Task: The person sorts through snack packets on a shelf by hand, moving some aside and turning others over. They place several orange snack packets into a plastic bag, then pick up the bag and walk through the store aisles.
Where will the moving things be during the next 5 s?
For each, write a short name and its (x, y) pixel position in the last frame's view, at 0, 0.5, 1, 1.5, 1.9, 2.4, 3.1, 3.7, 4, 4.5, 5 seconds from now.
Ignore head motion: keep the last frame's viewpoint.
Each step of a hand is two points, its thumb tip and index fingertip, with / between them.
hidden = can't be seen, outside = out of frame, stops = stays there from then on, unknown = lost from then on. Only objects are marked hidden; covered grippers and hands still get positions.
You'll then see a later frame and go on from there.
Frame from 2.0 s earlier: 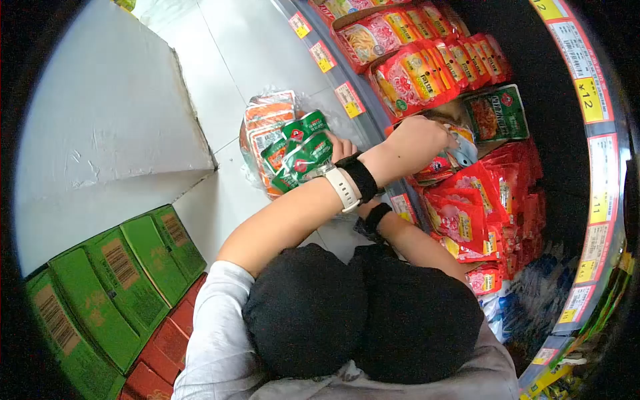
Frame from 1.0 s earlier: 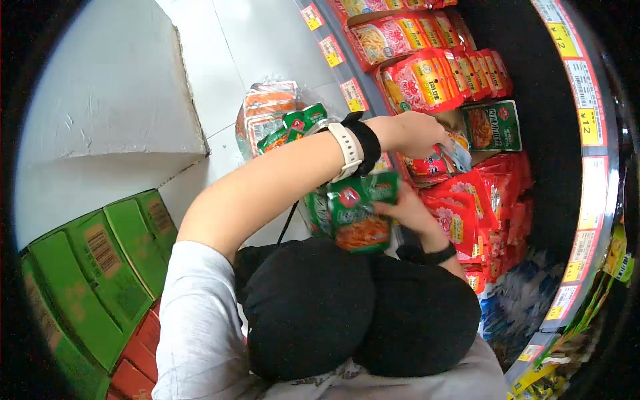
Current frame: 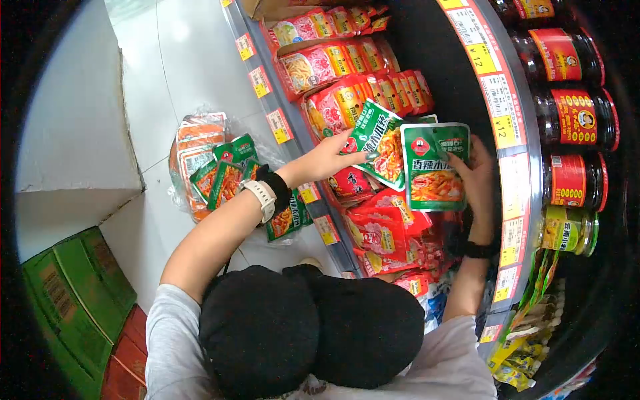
green snack packets: (412, 158) (378, 135) (390, 155) (431, 140) (408, 139) (408, 141) (413, 144) stops
green snack packets: (286, 217) (286, 217) (286, 217) (286, 217) (286, 217) (286, 217) (286, 217) (280, 201) (267, 205) (263, 204) (260, 215)
stack of red and white snack packets: (350, 183) (350, 183) (350, 183) (369, 174) (371, 175) (366, 175) (371, 182) (373, 184) stops
left hand: (366, 157)/(366, 135) (367, 166)/(369, 139) (359, 145)/(357, 142) (361, 164)/(371, 147) (365, 168)/(372, 147) (348, 170)/(377, 171) stops
right hand: (445, 154)/(453, 134) (380, 130)/(380, 90) (383, 150)/(380, 107) (449, 130)/(453, 123) (422, 139)/(434, 128) (432, 145)/(441, 127) (288, 211)/(281, 186) (278, 212)/(279, 202) (266, 208)/(278, 176) (261, 217)/(283, 171) (260, 227)/(263, 202)

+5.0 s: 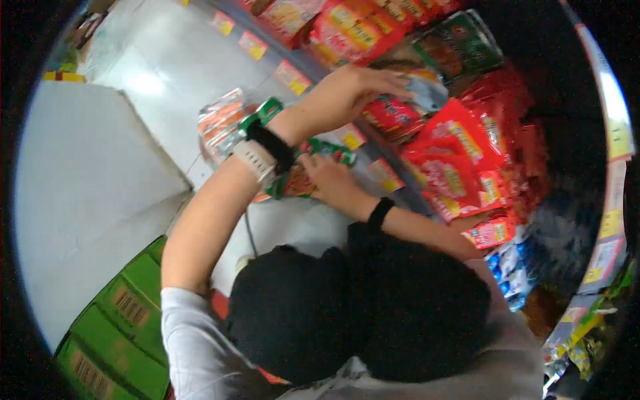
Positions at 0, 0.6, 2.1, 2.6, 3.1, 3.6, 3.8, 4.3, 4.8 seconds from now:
green snack packets: (302, 178) (501, 73) (453, 53) (441, 49) (446, 49) (446, 49) (446, 49) (446, 49) hidden
green snack packet: hidden (297, 178) (297, 178) (297, 178) (297, 178) (308, 177) (312, 168) (370, 168) (440, 56)
stack of red and white snack packets: (402, 108) (394, 106) (390, 107) (389, 107) (391, 106) (399, 104) (397, 104) (407, 91) (392, 108)
right hand: (309, 189)/(304, 162) (492, 114)/(513, 81) (466, 44)/(446, 5) (429, 75)/(418, 46) (303, 179)/(306, 143) (298, 180)/(302, 159) (301, 182)/(295, 161) (433, 167)/(427, 138) (456, 44)/(443, 30)

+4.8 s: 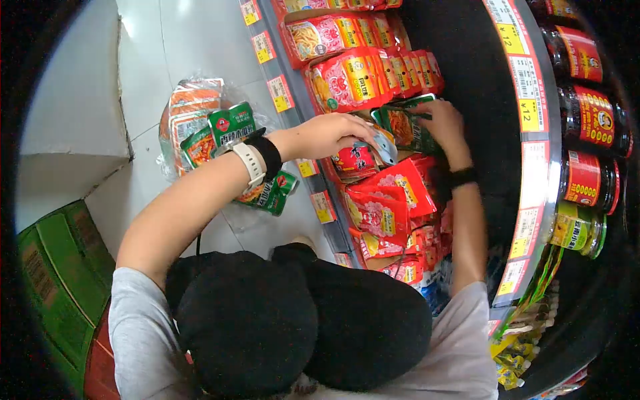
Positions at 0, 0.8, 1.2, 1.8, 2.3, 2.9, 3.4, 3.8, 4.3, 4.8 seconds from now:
green snack packet: (262, 196) (262, 196) (262, 196) (262, 196) (263, 188) (444, 141) (409, 119) (410, 119) (412, 125) (412, 125)
green snack packet: (218, 135) (218, 135) (218, 135) (218, 135) (218, 135) (218, 135) (218, 135) (218, 135) (228, 139) (238, 144)
right hand: (423, 121)/(417, 108) (417, 117)/(435, 85) (417, 122)/(437, 93) (285, 233)/(279, 197) (273, 208)/(280, 184) (467, 168)/(469, 163) (412, 117)/(423, 111) (425, 116)/(439, 116) (258, 209)/(268, 178) (230, 161)/(258, 136)

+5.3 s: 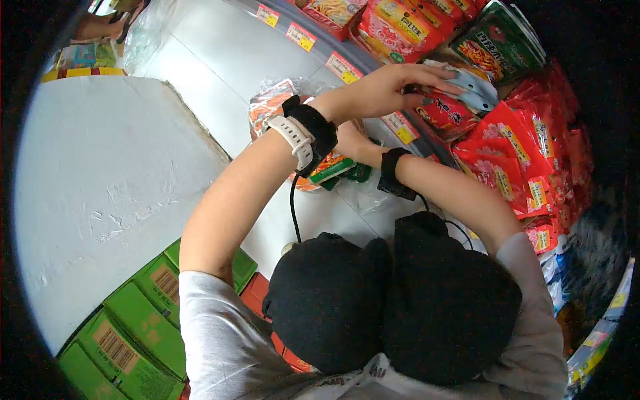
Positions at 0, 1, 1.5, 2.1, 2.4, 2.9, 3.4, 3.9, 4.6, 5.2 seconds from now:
green snack packet: (330, 165) (501, 28) (487, 56) (476, 53) (500, 53) (482, 51) (489, 50) (489, 50) hidden hidden
green snack packet: (357, 171) (357, 171) (357, 171) (357, 171) (357, 171) (357, 171) (357, 171) (346, 152) (495, 60) (477, 58)
stack of red and white snack packets: (455, 103) (432, 106) (429, 107) (426, 106) (425, 106) (424, 112) (426, 113) (444, 113) (431, 111) (415, 115)
right hand: (311, 138)/(322, 114) (540, 60)/(542, 52) (523, 72)/(524, 59) (495, 52)/(502, 36) (521, 49)/(519, 35) (503, 45)/(503, 21) (370, 185)/(372, 155) (349, 152)/(357, 132) (539, 106)/(550, 77) (479, 51)/(469, 28)

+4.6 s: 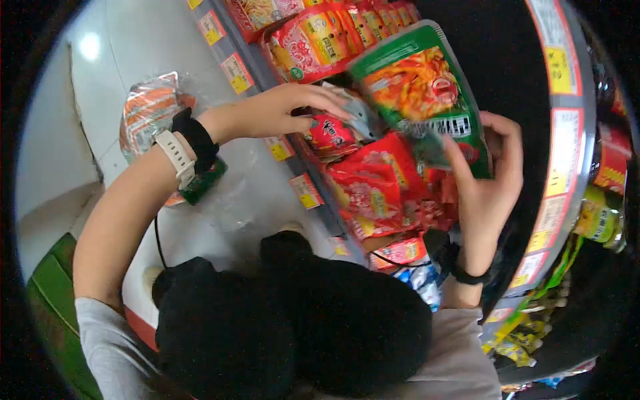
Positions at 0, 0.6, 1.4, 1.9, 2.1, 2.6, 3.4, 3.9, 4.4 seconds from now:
green snack packet: (422, 98) (380, 91) (389, 74) (389, 74) (389, 74) (389, 74) hidden hidden hidden
green snack packet: (200, 182) (200, 182) (187, 159) (151, 135) (202, 126) (447, 93) (384, 98) stops
stack of red and white snack packets: (337, 130) (318, 132) (321, 118) (321, 118) (325, 120) (332, 123) (329, 115) (330, 113) (337, 112)
left hand: (312, 126)/(344, 111) (308, 127)/(347, 120) (173, 143)/(153, 127) (121, 146)/(112, 141) (140, 141)/(132, 114) (305, 144)/(328, 112) (309, 167)/(359, 144) (319, 168)/(363, 120) (358, 138)/(372, 97)
right hand: (445, 141)/(464, 120) (383, 85)/(382, 64) (400, 143)/(400, 131) (375, 146)/(372, 123) (324, 147)/(326, 83) (486, 124)/(510, 115) (399, 97)/(414, 93) (405, 90)/(435, 52) (402, 87)/(423, 55)

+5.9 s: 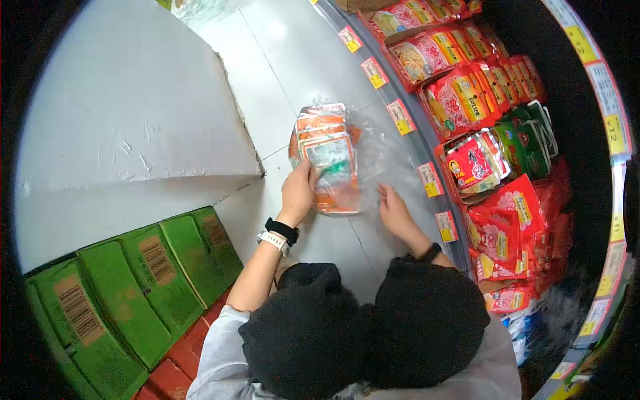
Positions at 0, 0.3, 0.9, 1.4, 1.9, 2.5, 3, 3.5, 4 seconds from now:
clear plastic bag: (335, 163) (330, 162) (323, 149) (314, 155) (306, 168) (309, 250) stops
orange snack packets: (327, 160) (327, 160) (320, 169) (320, 178) (313, 221) (359, 153) (341, 161) (336, 176) (336, 188)
left hand: (316, 175)/(309, 170) (282, 177)/(281, 167) (328, 152)/(325, 122) (290, 140)/(292, 125) (287, 139)/(310, 136) (288, 175)/(314, 151) (326, 193)/(324, 171) (331, 211)/(320, 180) (312, 200)/(299, 173)
right hand: (381, 203)/(379, 183) (352, 184)/(367, 145) (322, 185)/(341, 162) (342, 199)/(344, 187) (330, 235)/(327, 235) (397, 168)/(404, 151) (373, 170)/(378, 147) (369, 179)/(374, 161) (388, 194)/(379, 180)

